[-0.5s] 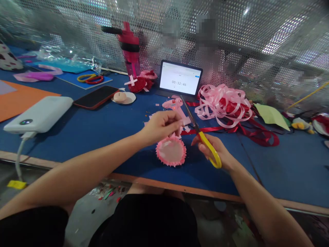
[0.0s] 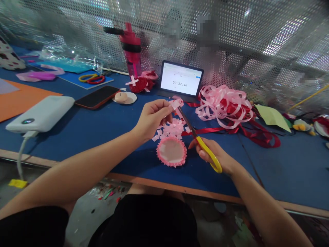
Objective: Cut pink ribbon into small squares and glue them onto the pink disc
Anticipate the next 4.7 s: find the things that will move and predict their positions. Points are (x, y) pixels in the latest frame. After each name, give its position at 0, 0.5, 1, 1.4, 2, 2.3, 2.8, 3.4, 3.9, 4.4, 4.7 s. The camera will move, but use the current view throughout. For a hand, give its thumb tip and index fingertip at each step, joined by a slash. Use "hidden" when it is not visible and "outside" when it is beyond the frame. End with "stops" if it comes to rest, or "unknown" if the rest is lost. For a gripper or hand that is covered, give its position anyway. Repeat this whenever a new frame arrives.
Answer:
short pink ribbon strip: (175, 106) (175, 109) (175, 111) (190, 143) (191, 141) (180, 112) (176, 108) (176, 110) (189, 142) (190, 148) (192, 146)
left hand: (173, 108)/(171, 114) (177, 112)/(174, 117) (178, 113)/(174, 119) (190, 144)/(188, 148) (188, 142)/(186, 145) (178, 114)/(176, 119) (178, 112)/(175, 116) (178, 114)/(175, 118) (189, 143)/(187, 146) (190, 149)/(191, 152) (192, 147)/(189, 150)
right hand: (197, 152)/(190, 149) (196, 154)/(191, 151) (193, 147)/(195, 154) (191, 150)/(195, 150) (194, 151)/(196, 149) (202, 150)/(193, 147) (195, 152)/(193, 151) (193, 147)/(195, 154) (192, 148)/(196, 149) (193, 152)/(194, 150) (193, 149)/(197, 149)

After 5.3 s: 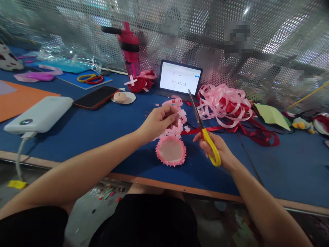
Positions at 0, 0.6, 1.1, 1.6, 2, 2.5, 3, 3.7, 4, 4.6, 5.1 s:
yellow-handled scissors: (204, 131) (198, 138) (197, 139) (196, 137) (196, 140) (201, 137) (201, 137) (197, 139) (197, 139) (196, 138) (199, 135)
short pink ribbon strip: (181, 114) (175, 107) (175, 109) (175, 111) (191, 146) (191, 140) (175, 105) (176, 109) (176, 109) (176, 109) (175, 105)
left hand: (179, 115)/(178, 119) (176, 109)/(174, 113) (178, 113)/(175, 117) (178, 114)/(176, 117) (190, 148)/(190, 152) (188, 141)/(185, 146) (172, 108)/(171, 114) (177, 110)/(176, 116) (177, 111)/(177, 116) (177, 110)/(177, 116) (174, 108)/(176, 110)
right hand: (197, 144)/(196, 143) (192, 151)/(193, 147) (192, 146)/(194, 151) (191, 146)/(196, 151) (190, 152)/(194, 150) (193, 147)/(196, 146) (198, 151)/(191, 148) (193, 150)/(193, 152) (194, 146)/(194, 152) (193, 145)/(193, 153) (195, 145)/(191, 146)

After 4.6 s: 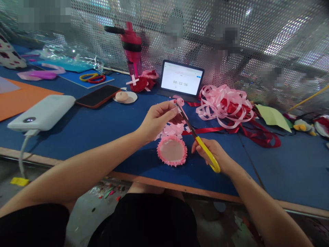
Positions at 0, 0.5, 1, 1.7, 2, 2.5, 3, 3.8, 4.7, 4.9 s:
left hand: (179, 110)/(179, 116) (175, 108)/(178, 110) (177, 109)/(176, 114) (178, 110)/(176, 116) (179, 111)/(175, 117) (178, 110)/(176, 117) (175, 106)/(172, 111) (177, 110)/(175, 116) (177, 112)/(176, 115) (177, 112)/(180, 114)

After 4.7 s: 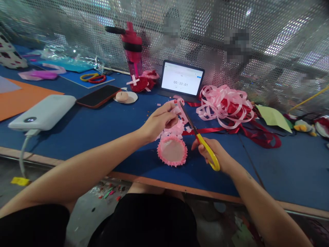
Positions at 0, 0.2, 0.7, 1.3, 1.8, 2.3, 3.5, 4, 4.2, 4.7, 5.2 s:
short pink ribbon strip: (176, 110) (176, 108) (175, 107) (177, 112) (177, 113) (183, 128) (178, 106) (176, 109) (176, 109) (176, 109) (192, 146)
left hand: (178, 112)/(176, 116) (177, 112)/(181, 115) (177, 107)/(174, 111) (178, 111)/(174, 116) (180, 113)/(176, 118) (189, 126)/(184, 127) (178, 110)/(174, 115) (178, 111)/(175, 115) (178, 111)/(175, 115) (178, 112)/(174, 116) (193, 149)/(189, 151)
right hand: (198, 144)/(194, 150) (198, 146)/(194, 149) (196, 148)/(192, 149) (194, 151)/(195, 151) (192, 149)/(197, 154) (193, 144)/(195, 149) (200, 152)/(191, 149) (197, 153)/(191, 151) (197, 151)/(191, 152) (194, 148)/(195, 154) (192, 149)/(196, 151)

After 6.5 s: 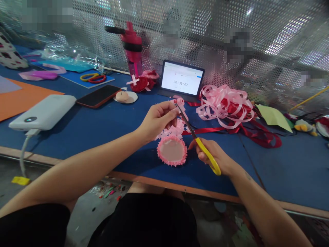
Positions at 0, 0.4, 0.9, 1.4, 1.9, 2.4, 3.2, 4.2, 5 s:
yellow-handled scissors: (197, 140) (197, 140) (202, 135) (207, 138) (203, 138) (199, 139) (199, 139) (199, 139) (208, 135)
short pink ribbon strip: (177, 110) (177, 111) (187, 129) (193, 145) (180, 109) (179, 110) (180, 111) (179, 110) (194, 145)
left hand: (179, 111)/(176, 117) (179, 112)/(176, 117) (190, 129)/(186, 134) (196, 147)/(189, 148) (178, 112)/(174, 115) (180, 112)/(177, 115) (180, 111)/(178, 115) (180, 111)/(178, 114) (192, 145)/(188, 148)
right hand: (197, 153)/(190, 151) (192, 149)/(195, 154) (194, 143)/(195, 148) (196, 148)/(199, 149) (202, 152)/(192, 148) (197, 153)/(191, 150) (197, 147)/(194, 153) (193, 147)/(196, 154) (195, 148)/(199, 148)

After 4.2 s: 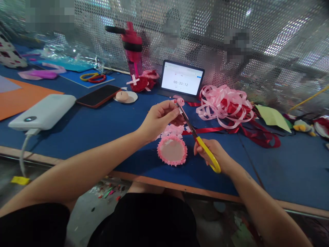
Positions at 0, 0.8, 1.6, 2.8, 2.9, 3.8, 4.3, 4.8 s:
yellow-handled scissors: (198, 139) (208, 135) (198, 139) (200, 136) (202, 136) (202, 136) (197, 140) (197, 140)
short pink ribbon strip: (179, 110) (194, 145) (177, 109) (185, 131) (190, 140) (179, 108) (178, 111) (178, 112)
left hand: (180, 111)/(178, 114) (192, 145)/(188, 148) (179, 110)/(175, 116) (192, 129)/(188, 132) (196, 140)/(191, 139) (179, 110)/(177, 117) stops
right hand: (193, 147)/(196, 154) (195, 148)/(198, 148) (198, 155)/(192, 149) (193, 146)/(195, 149) (191, 147)/(194, 148) (201, 151)/(190, 147) (198, 152)/(191, 151) (193, 146)/(194, 153)

